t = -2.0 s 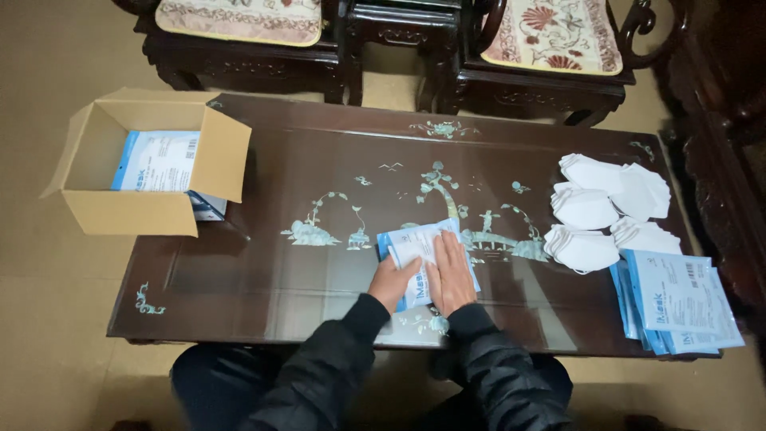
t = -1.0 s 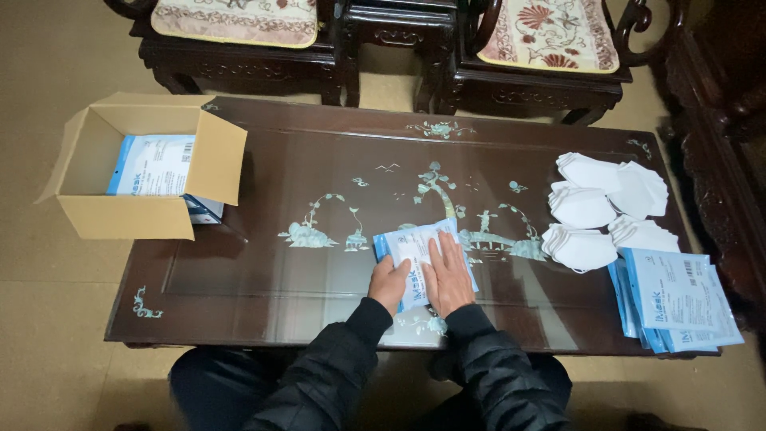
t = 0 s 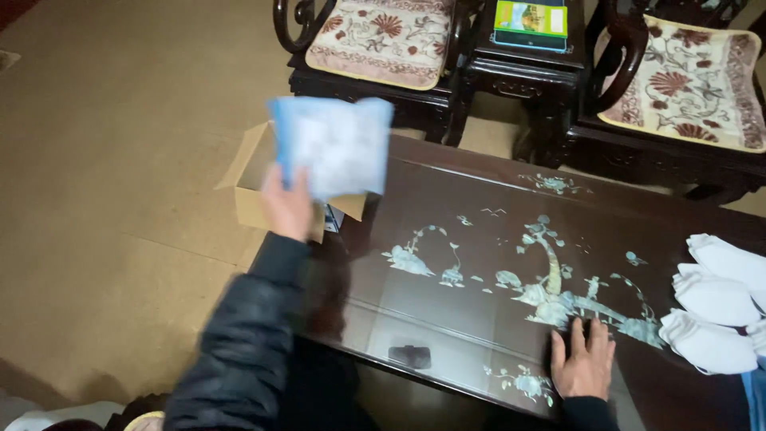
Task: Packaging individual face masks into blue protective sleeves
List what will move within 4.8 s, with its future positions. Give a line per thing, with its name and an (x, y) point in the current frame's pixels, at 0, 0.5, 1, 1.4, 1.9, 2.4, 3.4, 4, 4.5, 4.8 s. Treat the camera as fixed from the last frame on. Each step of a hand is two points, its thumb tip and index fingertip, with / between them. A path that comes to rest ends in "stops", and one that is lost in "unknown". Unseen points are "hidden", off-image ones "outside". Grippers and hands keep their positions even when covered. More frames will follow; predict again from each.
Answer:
blue and white mask sleeve: (332, 146) (309, 170) (295, 172) stops
stack of white face masks: (711, 344) (711, 344) (711, 344) (711, 344) (667, 343) (648, 362) (354, 252) stops
white folded face mask: hidden hidden hidden hidden hidden hidden hidden (373, 257) (501, 293) (498, 292)
left hand: (300, 167)/(294, 170) (292, 173)/(274, 134) (342, 175)/(344, 165) (438, 293)/(430, 271) (436, 294)/(430, 273) (439, 293)/(429, 272) (346, 258)/(324, 242) (368, 266)/(366, 266) (486, 295)/(478, 294) (492, 305)/(486, 303)
right hand: (555, 337)/(578, 320) (558, 337)/(581, 322) (552, 336)/(571, 322) (669, 353)/(692, 343) (664, 349)/(687, 342) (644, 357)/(673, 355) (556, 337)/(585, 324) (563, 338)/(591, 325) (504, 306)/(502, 312) (501, 310)/(501, 312)

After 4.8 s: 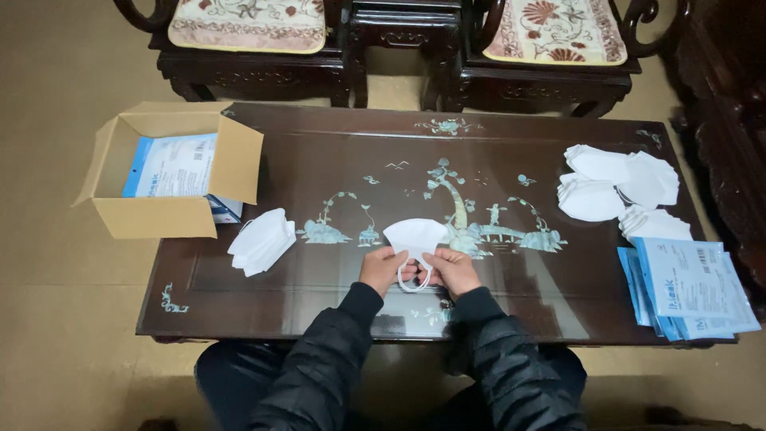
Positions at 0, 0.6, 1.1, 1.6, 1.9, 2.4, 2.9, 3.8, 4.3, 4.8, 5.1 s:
white folded face mask: (415, 239) (416, 269) (404, 259) (407, 263) (408, 262) (414, 263) (423, 267) (416, 272) (428, 261) hidden hidden
blue and white mask sleeve: (691, 278) (691, 278) (691, 278) (697, 286) (659, 245) (485, 248) (467, 245) (442, 264) stops
left hand: (411, 253)/(408, 252) (405, 260)/(406, 255) (407, 247)/(400, 246) (408, 250)/(404, 250) (409, 253)/(404, 251) (414, 253)/(410, 253) (424, 255)/(421, 257) (412, 261)/(414, 265) (443, 260)/(433, 267) (432, 263)/(426, 267) (429, 261)/(423, 268)
right hand: (421, 255)/(422, 257) (428, 259)/(426, 251) (474, 247)/(483, 242) (642, 292)/(649, 291) (638, 269)/(640, 277) (454, 265)/(469, 252) (444, 269)/(447, 271) (439, 264)/(444, 243) (442, 264)/(448, 239) (438, 264)/(444, 239) (436, 265)/(441, 241)

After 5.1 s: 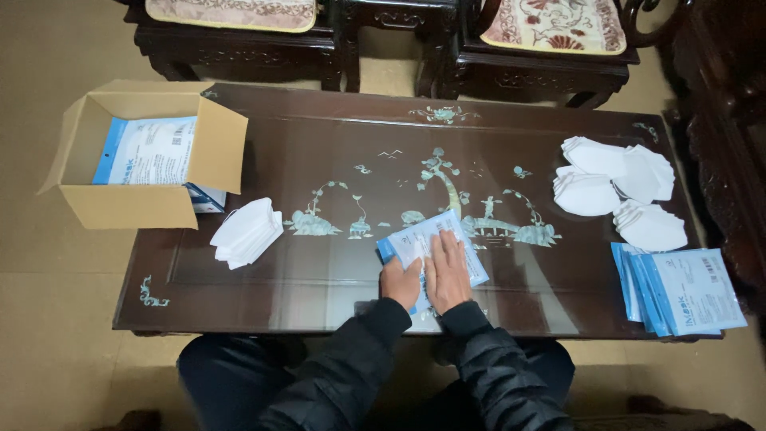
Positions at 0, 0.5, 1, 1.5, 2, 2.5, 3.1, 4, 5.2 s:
blue and white mask sleeve: (432, 260) (461, 251) (506, 241) (505, 242) (505, 242) (505, 242) (505, 242) (505, 242) (477, 242)
white folded face mask: hidden hidden hidden (247, 223) (370, 240) (400, 236) (395, 236) (395, 259) (421, 266)
left hand: (420, 255)/(413, 262) (357, 253)/(357, 250) (253, 227)/(254, 226) (240, 239)/(213, 217) (355, 252)/(348, 246) (386, 243)/(386, 240) (392, 249)/(391, 249) (375, 236)/(378, 228) (422, 258)/(417, 257)
right hand: (427, 260)/(433, 236) (447, 254)/(456, 233) (492, 240)/(502, 224) (491, 239)/(502, 224) (490, 242)/(502, 226) (495, 243)/(522, 228) (401, 251)/(405, 254) (404, 254)/(407, 247) (450, 254)/(455, 256)

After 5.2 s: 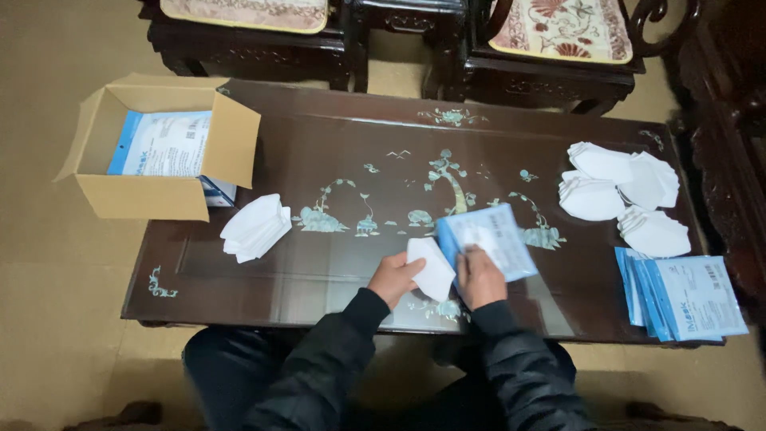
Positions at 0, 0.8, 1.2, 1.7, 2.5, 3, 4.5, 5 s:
blue and white mask sleeve: (486, 245) (445, 259) (446, 258) (445, 258) (446, 260) (486, 257) (524, 261) (524, 261)
white folded face mask: hidden hidden hidden hidden hidden hidden (273, 218) (416, 243)
left hand: (431, 259)/(426, 258) (410, 254)/(406, 252) (444, 255)/(431, 253) (433, 258)/(422, 264) (430, 263)/(418, 272) (381, 258)/(376, 247) (274, 235)/(271, 231) (406, 250)/(396, 251)
right hand: (458, 256)/(463, 259) (425, 268)/(432, 266) (448, 257)/(459, 234) (444, 260)/(454, 235) (438, 262)/(448, 237) (475, 254)/(486, 237) (514, 259)/(523, 243) (512, 251)/(533, 242)

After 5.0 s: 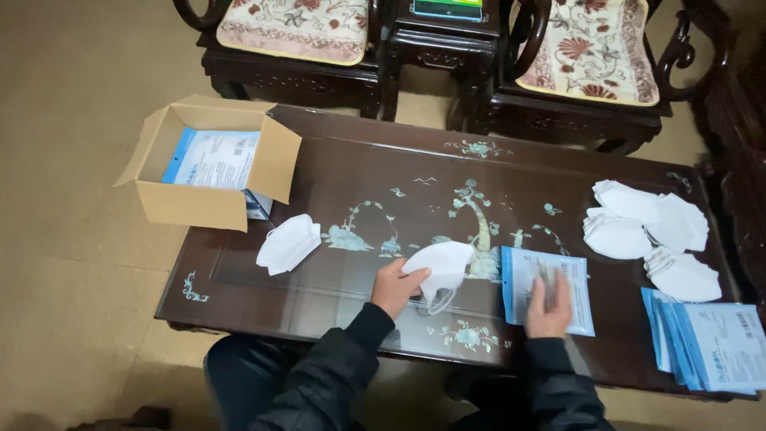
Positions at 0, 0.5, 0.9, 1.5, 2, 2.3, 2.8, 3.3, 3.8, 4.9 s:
blue and white mask sleeve: (547, 291) (547, 291) (547, 291) (547, 291) (547, 291) (549, 288) (474, 278) (463, 280) (463, 279) (480, 280)
white folded face mask: (439, 265) (426, 256) (430, 252) (425, 269) (427, 272) (426, 273) (439, 283) (447, 274) hidden hidden
left hand: (430, 271)/(419, 271) (424, 268)/(417, 267) (422, 268)/(420, 268) (424, 263)/(422, 262) (424, 267)/(421, 264) (424, 266)/(422, 263) (435, 280)/(433, 280) (454, 275)/(436, 274) (453, 280)/(443, 281) (379, 264)/(378, 256)
right hand: (535, 280)/(556, 271) (433, 271)/(432, 272) (434, 270)/(434, 272) (440, 268)/(446, 263) (502, 288)/(526, 277) (516, 285)/(523, 287) (454, 284)/(455, 287) (460, 283)/(470, 260) (459, 283)/(471, 258) (465, 278)/(480, 260)

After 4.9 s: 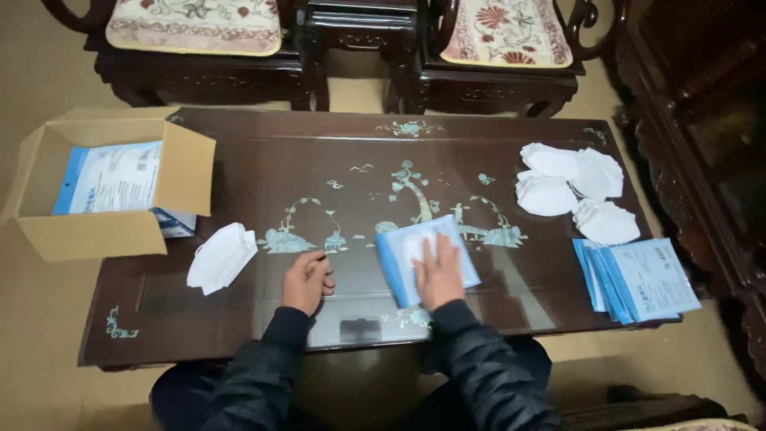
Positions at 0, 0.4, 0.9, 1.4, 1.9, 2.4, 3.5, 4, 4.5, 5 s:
blue and white mask sleeve: (427, 260) (486, 254) stops
white folded face mask: hidden hidden hidden (221, 253) (218, 258) (366, 243) (366, 248) (368, 266) stops
left hand: (325, 262)/(324, 254) (329, 262)/(330, 256) (217, 270)/(194, 261) (214, 262)/(193, 249) (228, 259)/(221, 255) (354, 255)/(351, 254) (363, 264)/(365, 262) (331, 242)/(358, 245) (365, 256)/(361, 254) (363, 258)/(362, 253)
right hand: (414, 261)/(426, 240) (475, 251)/(486, 233) (472, 249)/(485, 233) (474, 249)/(486, 233) (474, 250)/(487, 234) (477, 251)/(501, 232) (377, 263)/(376, 262) (384, 258)/(388, 249) (456, 249)/(468, 238) (454, 262)/(466, 257)

